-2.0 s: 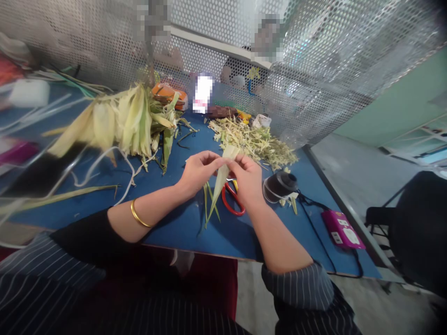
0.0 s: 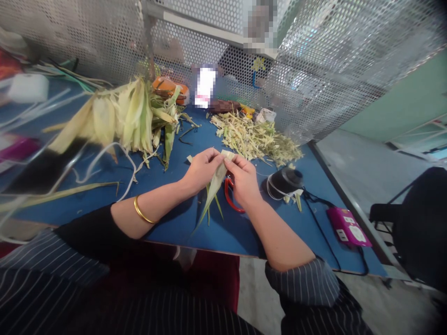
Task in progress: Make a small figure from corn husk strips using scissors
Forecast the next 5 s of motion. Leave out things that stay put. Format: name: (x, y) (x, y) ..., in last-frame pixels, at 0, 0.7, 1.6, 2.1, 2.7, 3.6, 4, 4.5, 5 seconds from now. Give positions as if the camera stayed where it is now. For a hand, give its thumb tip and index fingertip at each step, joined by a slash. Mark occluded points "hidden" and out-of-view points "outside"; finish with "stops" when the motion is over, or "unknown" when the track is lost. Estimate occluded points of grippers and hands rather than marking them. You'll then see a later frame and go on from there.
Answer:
pale green corn husk: (217, 179) (220, 176) (221, 177) (219, 177) (217, 178) (220, 176) (218, 175) (215, 173) (214, 170)
right hand: (225, 160)/(225, 164) (228, 157)/(228, 163) (229, 158)/(229, 161) (228, 158)/(229, 160) (222, 161)/(226, 161) (225, 160)/(230, 166) (225, 160)/(229, 166) (221, 163)/(226, 167) (216, 166)/(221, 168)

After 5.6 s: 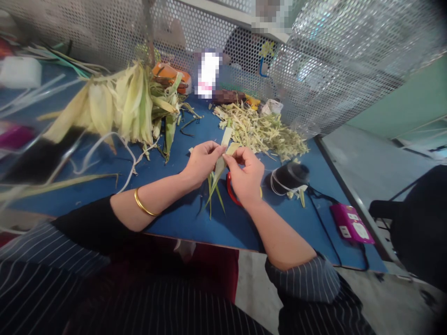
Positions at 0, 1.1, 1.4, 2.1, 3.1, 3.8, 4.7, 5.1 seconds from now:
pale green corn husk: (220, 164) (223, 157) (223, 153) (224, 153) (211, 157) (216, 142) (221, 154) (209, 144)
left hand: (227, 147)/(222, 156) (229, 147)/(224, 157) (224, 146)/(221, 154) (225, 147)/(222, 155) (217, 139)/(215, 146) (220, 140)/(216, 144) (231, 155)/(229, 156) (216, 137)/(218, 144)
right hand: (227, 155)/(231, 162) (229, 154)/(230, 160) (225, 159)/(224, 156) (228, 157)/(226, 158) (213, 181)/(209, 183) (225, 153)/(224, 166) (217, 170)/(216, 170) (219, 163)/(216, 169)

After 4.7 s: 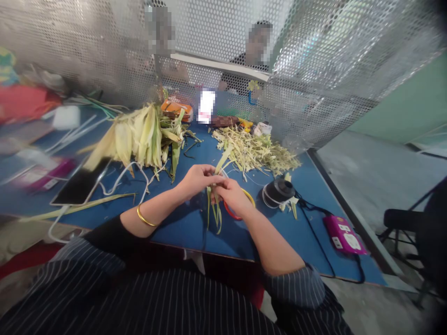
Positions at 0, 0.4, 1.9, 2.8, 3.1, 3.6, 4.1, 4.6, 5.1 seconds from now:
pale green corn husk: (216, 175) (206, 168) (203, 169) (204, 176) (202, 177) (207, 173) (205, 168) (203, 170) (200, 170)
left hand: (224, 176)/(223, 177) (211, 163)/(214, 167) (207, 161)/(215, 161) (208, 168)/(214, 167) (207, 167)/(212, 166) (209, 174)/(217, 166) (209, 176)/(216, 163) (205, 167)/(213, 161) (205, 167)/(209, 163)
right hand: (213, 188)/(212, 188) (215, 182)/(213, 187) (210, 183)/(209, 185) (213, 185)/(204, 184) (209, 190)/(203, 189) (216, 182)/(213, 180) (217, 182)/(213, 180) (214, 185)/(209, 184) (208, 189)/(202, 185)

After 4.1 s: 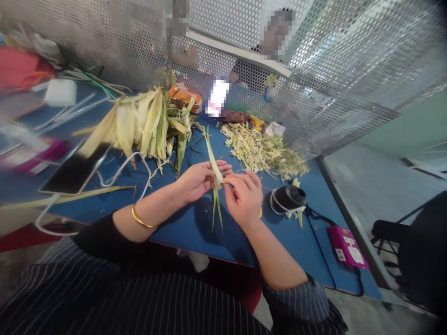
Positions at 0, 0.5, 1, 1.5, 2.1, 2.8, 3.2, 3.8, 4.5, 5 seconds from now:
pale green corn husk: (215, 167) (213, 168) (210, 169) (228, 171) (236, 181) (228, 172) (201, 156) (215, 173) (219, 183) (207, 172)
narrow green corn husk strips: (216, 201) (216, 201) (216, 201) (216, 201) (216, 201) (216, 201) (216, 193) (241, 181) (228, 179) (210, 169)
left hand: (219, 176)/(227, 163) (216, 166)/(224, 160) (215, 166)/(220, 162) (230, 176)/(231, 182) (235, 189)/(235, 196) (229, 173)/(228, 185) (207, 151)/(207, 156) (221, 166)/(223, 174) (226, 176)/(228, 182) (209, 160)/(214, 163)
right hand: (228, 184)/(224, 182) (224, 187)/(219, 185) (217, 190)/(211, 186) (236, 174)/(235, 169) (248, 170)/(246, 174) (262, 166)/(258, 167) (223, 190)/(212, 188) (246, 170)/(245, 172) (229, 175)/(232, 178) (215, 190)/(215, 189)

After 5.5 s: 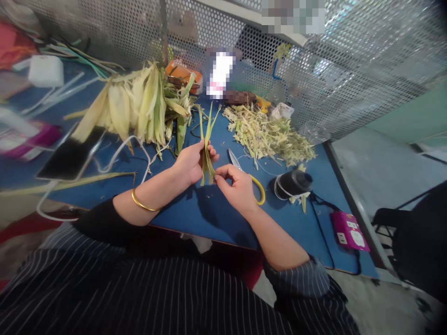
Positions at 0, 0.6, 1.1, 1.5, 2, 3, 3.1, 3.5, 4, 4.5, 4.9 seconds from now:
pale green corn husk: (207, 154) (203, 152) (221, 161) (228, 165) (226, 164) (227, 169) (227, 169) (220, 167) (224, 171) (226, 169) (232, 164)
left hand: (205, 140)/(209, 142) (204, 138)/(205, 141) (226, 152)/(224, 162) (235, 158)/(236, 170) (233, 158)/(235, 169) (234, 160)/(237, 174) (233, 161)/(236, 173) (226, 158)/(229, 164) (230, 161)/(232, 167) (236, 161)/(235, 172) (242, 164)/(236, 174)
right hand: (218, 177)/(215, 177) (213, 179)/(213, 180) (239, 157)/(236, 159) (242, 158)/(241, 162) (241, 159)/(240, 164) (244, 158)/(241, 159) (244, 157)/(240, 158) (245, 162)/(242, 163) (238, 161)/(237, 165) (239, 158)/(237, 163) (240, 157)/(241, 164)

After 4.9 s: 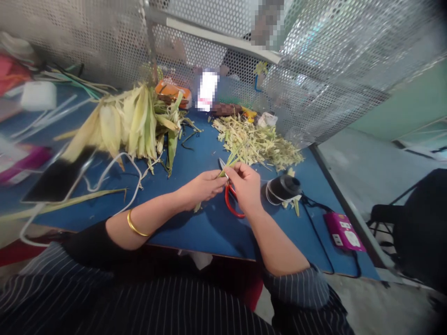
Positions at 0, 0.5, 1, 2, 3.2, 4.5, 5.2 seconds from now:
pale green corn husk: (221, 175) (230, 171) (227, 166) (216, 163) (219, 171) (212, 167) (213, 168)
left hand: (230, 174)/(225, 185) (227, 175)/(228, 186) (221, 170)/(221, 177) (200, 162)/(196, 169) (223, 173)/(220, 181) (214, 168)/(216, 174) (216, 170)/(218, 176)
right hand: (227, 168)/(229, 174) (229, 168)/(228, 171) (249, 159)/(246, 163) (248, 159)/(246, 162) (229, 168)/(228, 169) (254, 175)/(252, 173) (254, 173)/(252, 171)

